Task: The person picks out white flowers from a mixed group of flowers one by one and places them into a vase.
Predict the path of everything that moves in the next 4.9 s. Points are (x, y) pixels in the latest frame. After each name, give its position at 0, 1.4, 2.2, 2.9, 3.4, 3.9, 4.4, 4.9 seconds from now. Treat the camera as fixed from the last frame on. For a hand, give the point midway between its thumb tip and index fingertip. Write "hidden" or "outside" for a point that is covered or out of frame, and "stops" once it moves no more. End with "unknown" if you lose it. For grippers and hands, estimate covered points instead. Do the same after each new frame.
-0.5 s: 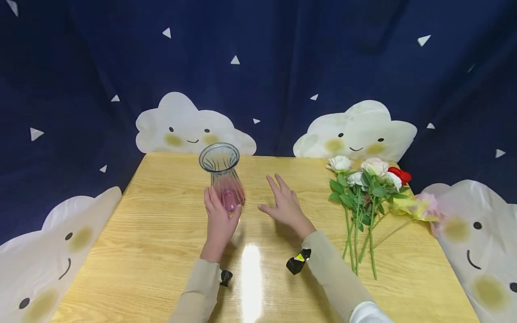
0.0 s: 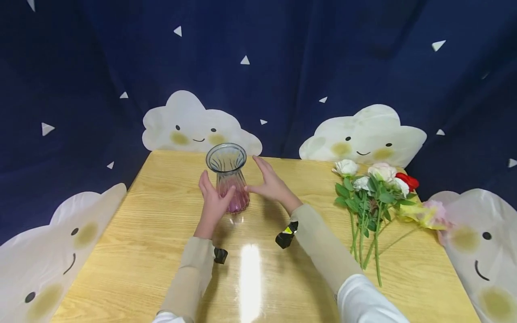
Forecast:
purple glass vase: (231, 179) (230, 180) (230, 180) (236, 184) (252, 194) (265, 202) stops
left hand: (222, 178) (232, 173) (230, 173) (237, 177) (253, 186) (266, 195) (272, 198) (271, 198)
right hand: (252, 171) (234, 164) (235, 167) (241, 170) (257, 179) (269, 187) (285, 193) (341, 207)

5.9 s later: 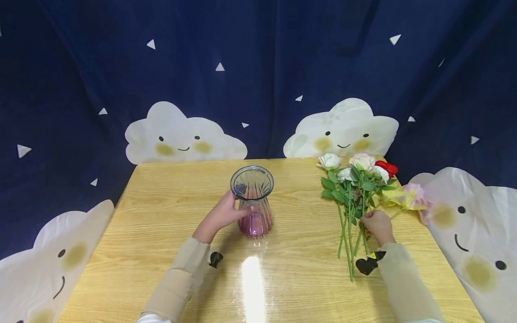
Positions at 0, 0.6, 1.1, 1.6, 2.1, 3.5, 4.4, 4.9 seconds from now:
white rose spray with bud: (369, 196) (369, 196) (368, 196) (363, 192) (357, 182) (360, 143) (359, 150) (366, 117)
pale pink rose: (363, 183) (363, 183) (363, 183) (364, 181) (366, 170) (390, 124) (374, 141) (423, 114)
right hand: (365, 221) (359, 213) (349, 225) (350, 220) (354, 210) (348, 181) (357, 170) (347, 168)

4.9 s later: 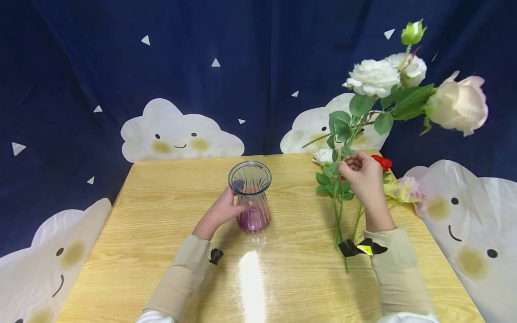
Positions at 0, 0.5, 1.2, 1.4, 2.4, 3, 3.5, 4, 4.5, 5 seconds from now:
white rose spray with bud: (361, 112) (356, 105) (348, 94) (330, 82) (260, 124) (242, 141) (238, 154) (242, 153) stops
pale pink rose: (416, 108) (397, 151) (367, 218) stops

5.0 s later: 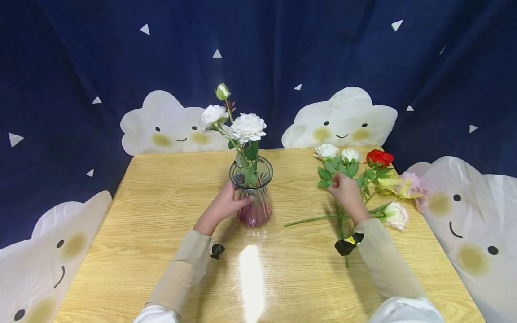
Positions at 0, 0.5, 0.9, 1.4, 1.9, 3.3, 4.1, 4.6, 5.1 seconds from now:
large single white rose: (330, 175) (330, 175) (332, 178) (328, 178) (329, 165) (328, 118) (315, 68) (313, 55) (280, 67)
right hand: (333, 184) (340, 202) (343, 208) (340, 210) (340, 195) (329, 154) (306, 126) (297, 115) (272, 130)

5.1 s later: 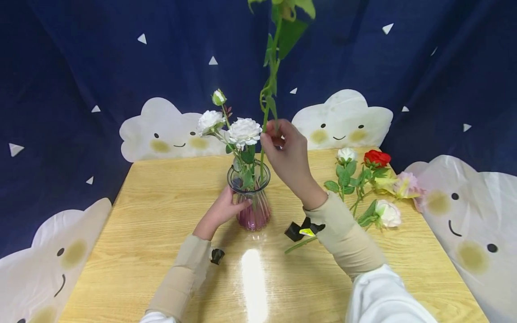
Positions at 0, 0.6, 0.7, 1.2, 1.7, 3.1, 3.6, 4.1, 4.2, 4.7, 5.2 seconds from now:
pale pink rose: (366, 218) (366, 218) (366, 218) (366, 218) (366, 218) (366, 218) (366, 218) (366, 218) (383, 212) (378, 211) (378, 211)
large single white rose: (272, 72) (256, 111) (257, 116) (260, 146) (269, 141) stops
small single white rose: (343, 180) (343, 180) (343, 180) (343, 180) (343, 180) (343, 180) (354, 179) (364, 172) (365, 165) (368, 130) (346, 92)
right hand: (267, 134) (258, 157) (259, 160) (267, 167) (287, 165) (342, 195) (347, 211) (348, 202) (347, 197) (344, 168) (324, 143)

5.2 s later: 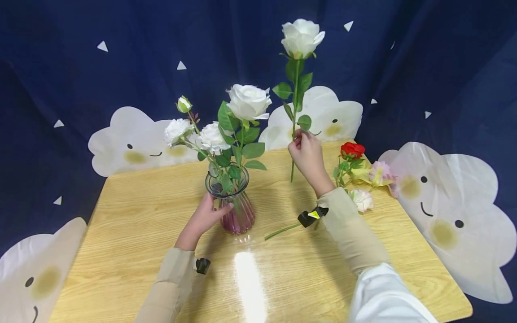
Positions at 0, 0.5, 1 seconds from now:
small single white rose: (296, 92) (278, 67) (262, 55)
right hand: (297, 141) (272, 130) (255, 131)

